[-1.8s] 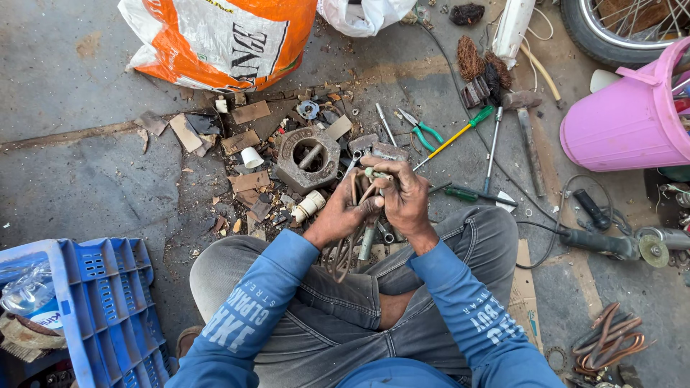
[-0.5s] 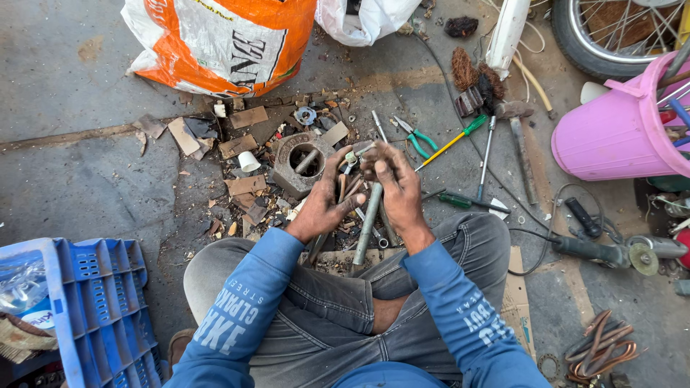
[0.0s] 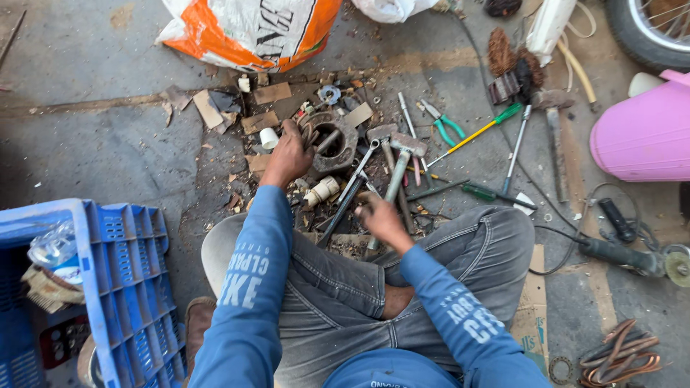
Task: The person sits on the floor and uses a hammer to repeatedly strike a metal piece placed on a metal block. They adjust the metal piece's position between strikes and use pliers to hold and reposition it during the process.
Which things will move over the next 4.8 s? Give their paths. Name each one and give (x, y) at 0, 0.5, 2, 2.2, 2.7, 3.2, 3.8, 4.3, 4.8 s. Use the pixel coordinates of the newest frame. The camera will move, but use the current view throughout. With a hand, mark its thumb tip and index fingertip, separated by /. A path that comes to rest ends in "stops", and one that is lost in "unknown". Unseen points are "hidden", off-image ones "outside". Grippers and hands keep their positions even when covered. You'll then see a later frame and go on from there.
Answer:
coiled copper heating element: (306, 138) (299, 146) (230, 187) (223, 190) (220, 193) (228, 190) (222, 188) stops
hammer with silver pipe handle: (397, 178) (397, 178) (402, 176) (385, 165) (334, 155) (335, 160) (329, 162) (333, 155) (347, 140)
left hand: (316, 143)/(290, 117) (310, 155)/(291, 142) (280, 159)/(269, 153) (273, 161)/(269, 159) (272, 160)/(268, 157) (275, 160)/(271, 152) (275, 162)/(272, 158) (279, 163)/(272, 155) (272, 152)/(269, 148)
right hand: (358, 207)/(358, 192) (345, 209)/(355, 206) (387, 179)/(388, 177) (379, 180)/(380, 178) (333, 166)/(342, 168) (341, 174)/(351, 182) (334, 177)/(343, 179) (343, 176)/(351, 181) (351, 160)/(355, 163)

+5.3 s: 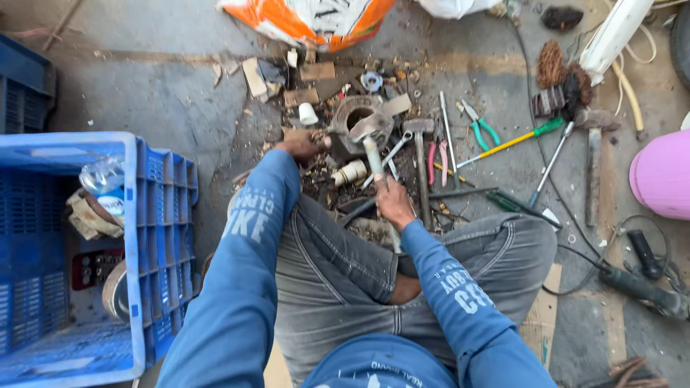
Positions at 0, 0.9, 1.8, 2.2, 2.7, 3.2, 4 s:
coiled copper heating element: (286, 151) (259, 170) (256, 171) (254, 169) (251, 167) (305, 141) (319, 146)
hammer with silver pipe handle: (373, 156) (367, 154) (382, 137) (397, 130) (389, 138) (386, 168) (357, 160)
left hand: (330, 144)/(317, 152) (317, 157)/(308, 151) (314, 159)/(309, 157) (311, 157)/(307, 155) (312, 157)/(306, 157) (319, 155)/(315, 151) (318, 157)/(312, 160)
right hand: (376, 173)/(376, 188) (373, 177)/(377, 189) (385, 167)/(380, 172) (399, 159)/(392, 167) (388, 156)/(387, 166) (386, 171)/(379, 187) (360, 179)/(373, 186)

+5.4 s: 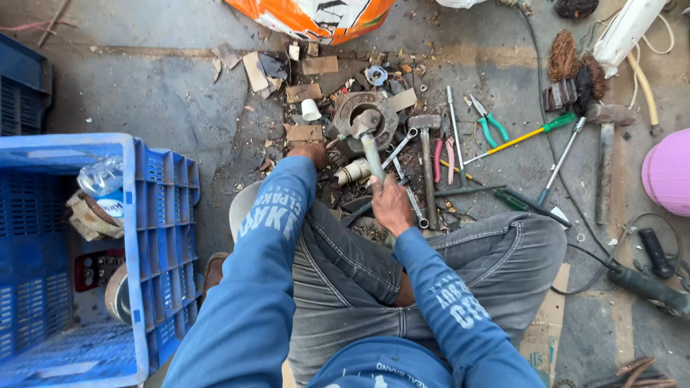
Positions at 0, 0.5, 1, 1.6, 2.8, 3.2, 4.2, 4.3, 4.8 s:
coiled copper heating element: (331, 143) (328, 144) (330, 146) (331, 143) (410, 195) (411, 196) (404, 187) (399, 186) (361, 109)
hammer with silver pipe handle: (372, 153) (371, 147) (374, 141) (368, 153) (452, 222) stops
left hand: (325, 159)/(321, 155) (324, 160)/(320, 157) (327, 161)/(322, 158) (329, 161)/(323, 158) (410, 181)/(428, 183) (410, 184)/(425, 189) (405, 203)/(398, 180) (389, 191)/(381, 175) (338, 120)/(297, 97)
right hand: (374, 177)/(381, 186) (372, 169)/(385, 177) (378, 167)/(388, 175) (372, 174)/(385, 179) (426, 175)/(435, 159) (437, 186)/(449, 170) (431, 181)/(442, 174) (427, 178)/(437, 169) (383, 168)/(379, 178)

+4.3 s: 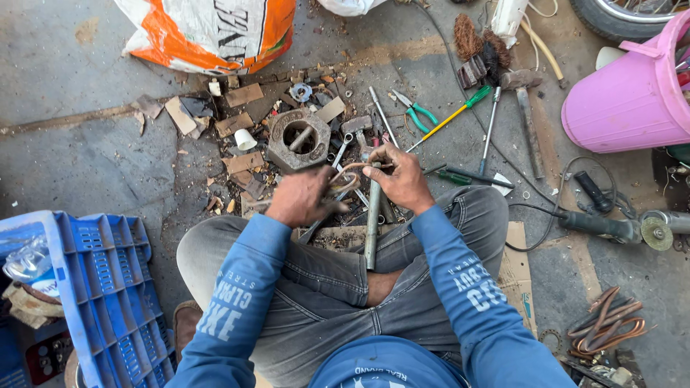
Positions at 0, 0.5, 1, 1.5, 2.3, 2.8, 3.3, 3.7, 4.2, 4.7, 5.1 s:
coiled copper heating element: (343, 183) (290, 120) (262, 150) (250, 136) (258, 136) (262, 139) (255, 136) (253, 129) (250, 134) (248, 134) (251, 142)
dark blue steel chisel: (316, 220) (316, 220) (316, 220) (333, 214) (372, 134) (361, 133) (354, 135) (357, 130) (340, 139) (347, 140) (343, 130)
left hand: (335, 191)/(325, 177) (268, 136)/(223, 123) (247, 116)/(258, 122) (256, 115)/(244, 111) (278, 131)/(270, 120) (280, 138)/(275, 130) (274, 134)/(267, 123) (278, 132)/(252, 119) (276, 135)/(256, 121) (275, 138)/(262, 124) (277, 148)/(257, 124)
right hand: (365, 170)/(371, 159) (326, 170)/(324, 180) (316, 190)/(308, 196) (329, 205)/(354, 195) (357, 140)/(369, 131) (344, 141)/(364, 133) (329, 136)/(339, 134) (338, 133)/(349, 127) (330, 141)/(335, 131) (331, 150)/(338, 134) (322, 137)/(338, 121)

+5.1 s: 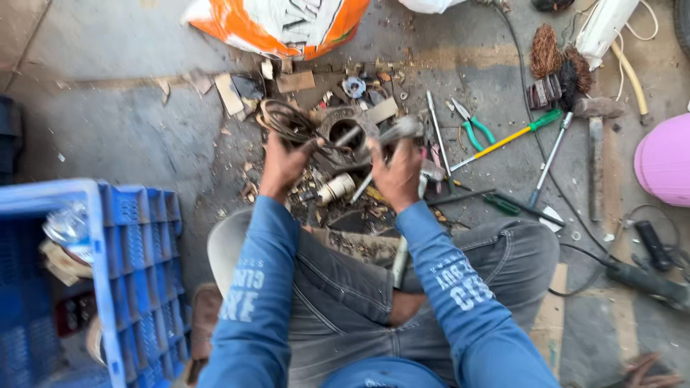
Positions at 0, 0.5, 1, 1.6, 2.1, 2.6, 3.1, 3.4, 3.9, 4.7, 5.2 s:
coiled copper heating element: (295, 129) (300, 132) (302, 130) (296, 124) (298, 107) (294, 127) (291, 127) (287, 125) (284, 130) stops
dark blue steel chisel: (394, 134) (405, 125) (383, 135) (371, 133) (405, 136) (410, 125) (405, 120) (402, 124) (403, 110) (388, 127) (387, 171)
left hand: (321, 140)/(305, 112) (317, 143)/(306, 121) (319, 143)/(309, 122) (313, 131)/(300, 110) (318, 129)/(284, 102) (319, 134)/(311, 136) (314, 133)/(296, 123) (313, 132)/(292, 113) (313, 137)/(296, 125) (316, 134)/(304, 120) (298, 125)/(294, 120)
right hand: (371, 138)/(390, 123) (384, 135)/(400, 127) (365, 140)/(383, 122) (361, 141)/(373, 131) (381, 143)/(394, 137) (390, 128)/(407, 124) (378, 134)/(394, 126) (381, 132)/(396, 124) (379, 121)/(397, 111) (371, 134)/(385, 124) (377, 168)/(396, 158)

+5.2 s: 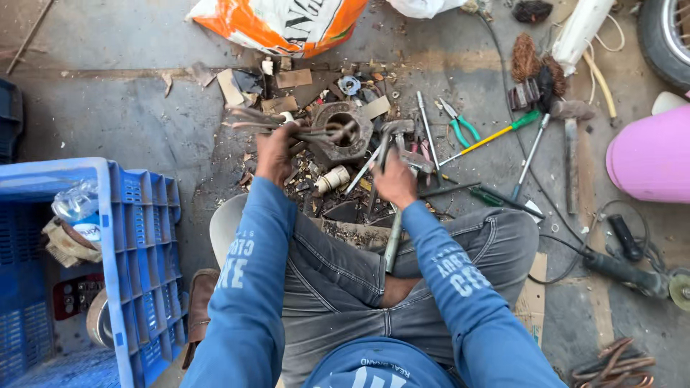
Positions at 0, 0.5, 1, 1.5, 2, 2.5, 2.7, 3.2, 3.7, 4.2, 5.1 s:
coiled copper heating element: (286, 127) (314, 132) (360, 145) (366, 162) (342, 145) (339, 139) (342, 137) (347, 135) (349, 143) (353, 155) (361, 153)
dark blue steel chisel: (379, 167) (371, 207) stops
pink-handled pliers: (420, 147) (420, 147) (420, 147) (420, 147) (420, 147) (420, 147) (420, 147) (428, 160) (474, 163) (412, 175) (402, 173)
left hand: (296, 120)/(292, 116) (300, 119)/(313, 123) (364, 169)/(358, 127) (379, 182)/(373, 148) (341, 143)/(349, 127) (349, 138)/(345, 122) (352, 138)/(348, 124) (355, 135)/(355, 121) (360, 133)/(365, 129) (367, 150)/(368, 136) (374, 152)/(372, 144)
right hand: (371, 164)/(388, 156) (379, 147)/(394, 124) (375, 138)/(379, 127) (378, 165)/(379, 144) (394, 152)/(396, 139) (438, 175)/(441, 174) (430, 184)/(430, 173) (425, 174)/(434, 169) (470, 189)/(474, 191) (414, 212)/(410, 189) (410, 193)/(417, 178)

